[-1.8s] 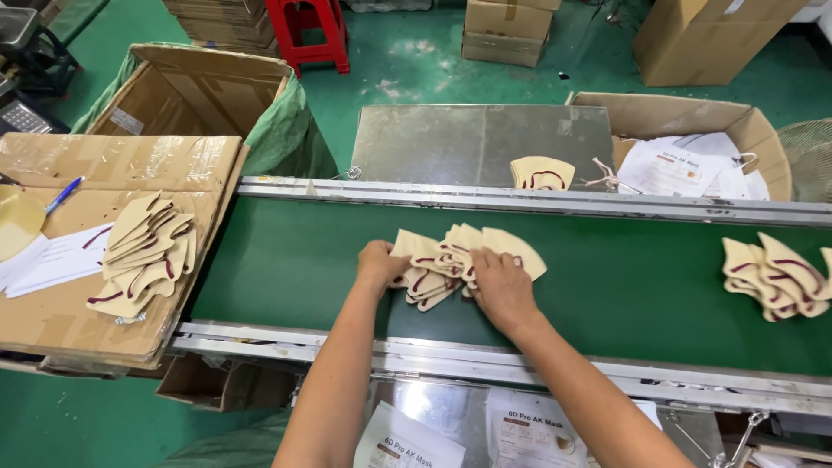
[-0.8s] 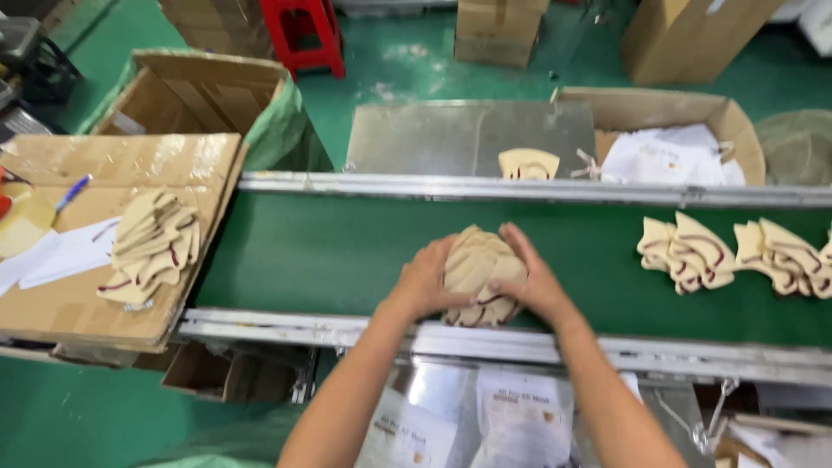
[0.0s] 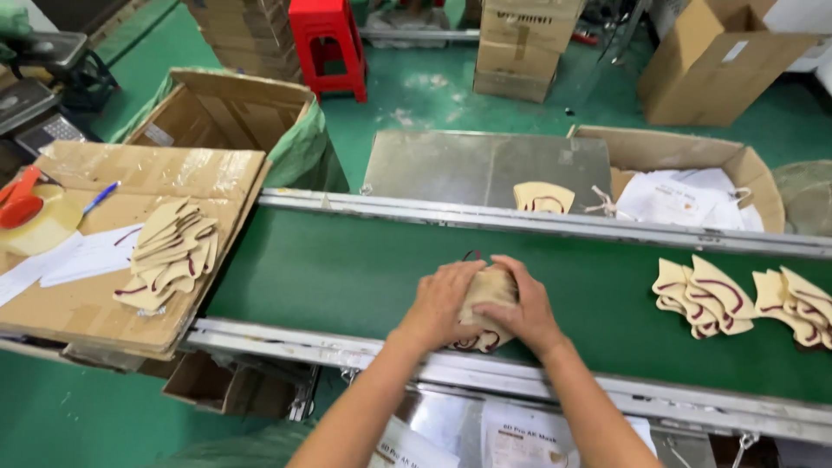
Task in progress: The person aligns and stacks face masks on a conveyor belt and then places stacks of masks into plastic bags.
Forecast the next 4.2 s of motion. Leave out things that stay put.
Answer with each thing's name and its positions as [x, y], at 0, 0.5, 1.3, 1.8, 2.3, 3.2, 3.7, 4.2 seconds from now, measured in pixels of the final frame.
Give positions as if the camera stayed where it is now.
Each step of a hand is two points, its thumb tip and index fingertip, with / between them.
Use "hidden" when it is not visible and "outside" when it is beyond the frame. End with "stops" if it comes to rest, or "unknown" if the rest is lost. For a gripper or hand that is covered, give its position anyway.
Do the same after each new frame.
stack of beige face masks: [486, 302] [475, 285] [507, 264] [486, 288] [472, 315] [513, 344] [542, 419] outside
white printed plastic mask bag: [413, 448] [413, 448] [413, 448] [413, 448] [413, 448] [413, 448] outside outside
left hand: [479, 324]/[483, 264] [468, 314]/[462, 258] [421, 287]/[407, 266] [485, 306]/[482, 234] [473, 319]/[466, 274] [400, 416]/[388, 402] [401, 434]/[398, 414] outside
right hand: [473, 308]/[492, 253] [457, 317]/[475, 258] [515, 260]/[515, 245] [484, 281]/[490, 255] [469, 312]/[468, 283] [523, 332]/[524, 311] [549, 405]/[555, 373] outside/[506, 439]

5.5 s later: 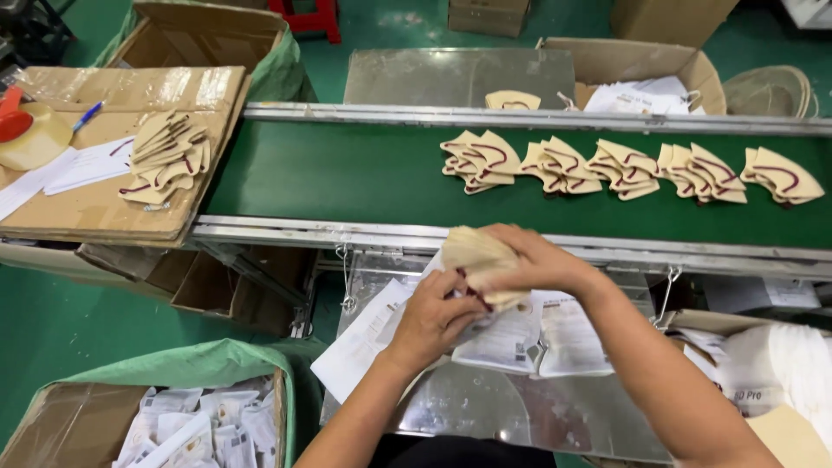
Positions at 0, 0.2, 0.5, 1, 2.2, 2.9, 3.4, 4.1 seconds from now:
stack of beige face masks: [481, 263] [494, 271] [494, 262] [484, 291] [477, 328] [502, 290] [524, 282] [497, 295]
white printed plastic mask bag: [435, 312] [447, 306] [459, 294] [461, 319] [473, 330] [498, 293] [519, 291] [496, 295]
left hand: [481, 315]/[481, 304] [495, 332]/[495, 323] [483, 313]/[487, 288] [477, 310]/[443, 269] [472, 305]/[467, 300] [470, 245]/[476, 251] [525, 241]/[521, 239] [474, 257]/[469, 256]
right hand: [487, 287]/[475, 238] [502, 295]/[481, 254] [509, 302]/[488, 253] [514, 327]/[491, 295] [473, 319]/[479, 308] [608, 291]/[610, 297] [523, 263]/[531, 254] [593, 266]/[597, 273]

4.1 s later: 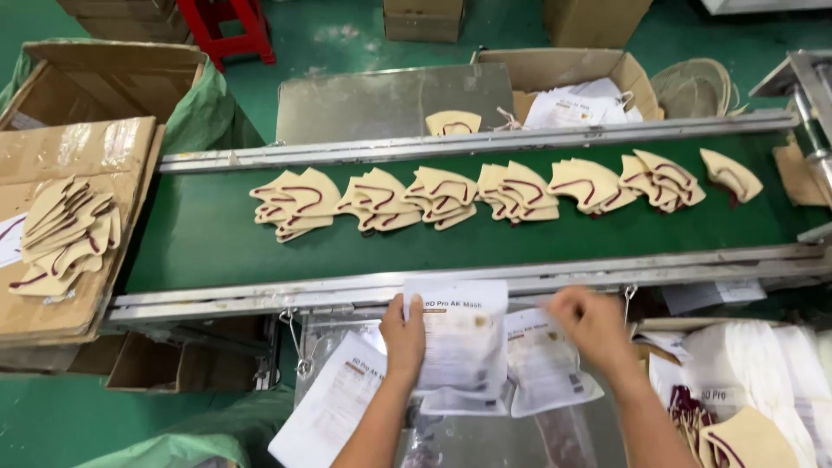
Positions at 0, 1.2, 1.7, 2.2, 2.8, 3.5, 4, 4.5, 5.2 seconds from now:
white printed plastic mask bag: [458, 338] [512, 349] stops
stack of beige face masks: [410, 199] [353, 218] [409, 222] [406, 220] [409, 229] [393, 216] [404, 223] [403, 224] [375, 238]
left hand: [429, 303]/[424, 302] [329, 226]/[297, 215] [392, 223]/[388, 201] [397, 210]/[388, 207] [412, 253]/[393, 187] [392, 247]/[380, 185] [398, 239]/[390, 201] [318, 227]/[289, 209] [367, 262]/[354, 215]
right hand: [548, 305]/[553, 309] [391, 206]/[392, 188] [430, 188]/[431, 189] [442, 228]/[427, 215] [400, 252]/[402, 168] [373, 244]/[381, 180] [390, 250]/[392, 187] [410, 205]/[401, 193] [359, 236]/[360, 212]

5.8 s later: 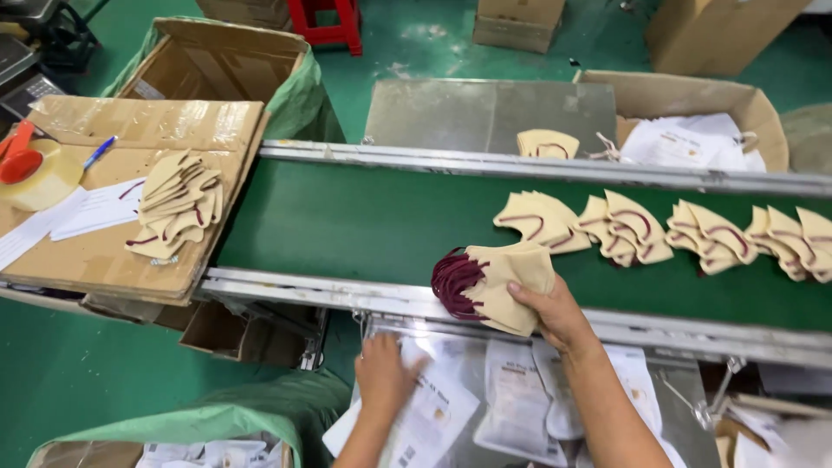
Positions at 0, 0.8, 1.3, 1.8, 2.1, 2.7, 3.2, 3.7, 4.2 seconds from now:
stack of beige face masks: [501, 283] [506, 364] [493, 355] [532, 367] [504, 353] [490, 356] [504, 432] [488, 410] [489, 414]
white printed plastic mask bag: [426, 409] [473, 428] [487, 406] [468, 404] [461, 431] [473, 388] [506, 436] [490, 413] [490, 414]
left hand: [425, 362]/[397, 332] [472, 383]/[465, 374] [488, 446]/[485, 429] [493, 439]/[503, 429] [493, 424]/[497, 415] [493, 417]/[474, 367] [535, 438]/[513, 407] [508, 398]/[504, 391] [487, 366]/[486, 364]
right hand: [508, 288]/[505, 261] [500, 414]/[498, 354] [500, 399]/[494, 354] [545, 394]/[523, 361] [503, 390]/[495, 346] [528, 426]/[511, 380] [546, 438]/[531, 426] [523, 401]/[516, 374] [566, 433]/[569, 433]

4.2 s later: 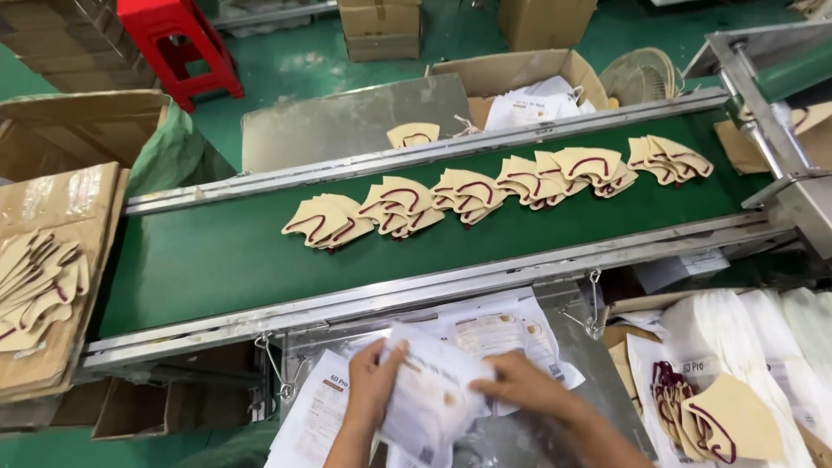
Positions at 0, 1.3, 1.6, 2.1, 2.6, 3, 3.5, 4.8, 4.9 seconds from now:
stack of beige face masks: [429, 393] [467, 367] stops
white printed plastic mask bag: [429, 393] [469, 366] stops
stack of beige face masks: [400, 207] [288, 203] [283, 214] [288, 213] [317, 231] [340, 195] [325, 216] [290, 276] [311, 242]
left hand: [403, 346]/[404, 346] [249, 239]/[238, 234] [265, 240]/[223, 238] [320, 240]/[320, 229] [329, 241]/[323, 231] [361, 235]/[347, 195] [364, 273]/[340, 213] [205, 275]/[207, 261] [206, 253]/[210, 232]
right hand: [478, 380]/[484, 380] [367, 232]/[372, 198] [306, 261]/[311, 212] [323, 285]/[308, 239] [409, 220]/[408, 215] [383, 239]/[389, 181] [366, 258]/[362, 201] [315, 237]/[309, 240] [318, 267]/[311, 245]

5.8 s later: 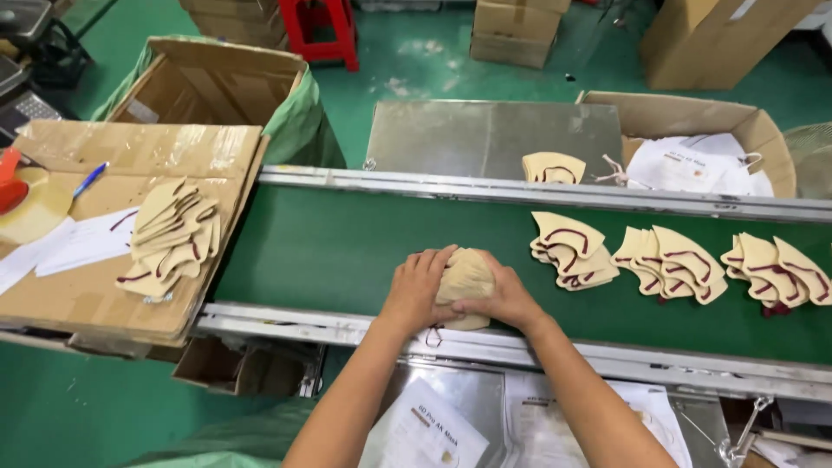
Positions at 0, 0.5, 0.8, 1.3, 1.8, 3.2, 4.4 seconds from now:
stack of beige face masks: [464, 286] [508, 330] [551, 357] [547, 395] [511, 422] [541, 441] [511, 450]
white printed plastic mask bag: [429, 432] [429, 454] [413, 467] [412, 465] [463, 465] outside outside
left hand: [462, 309]/[456, 248] [443, 414]/[441, 401] [433, 443]/[438, 432] [431, 440]/[427, 433] outside/[493, 462] outside outside/[492, 441]
right hand: [455, 312]/[462, 259] [516, 329]/[514, 297] [559, 359]/[562, 321] [555, 399]/[563, 350] [492, 445]/[487, 389] [537, 444]/[512, 405] outside/[528, 457]

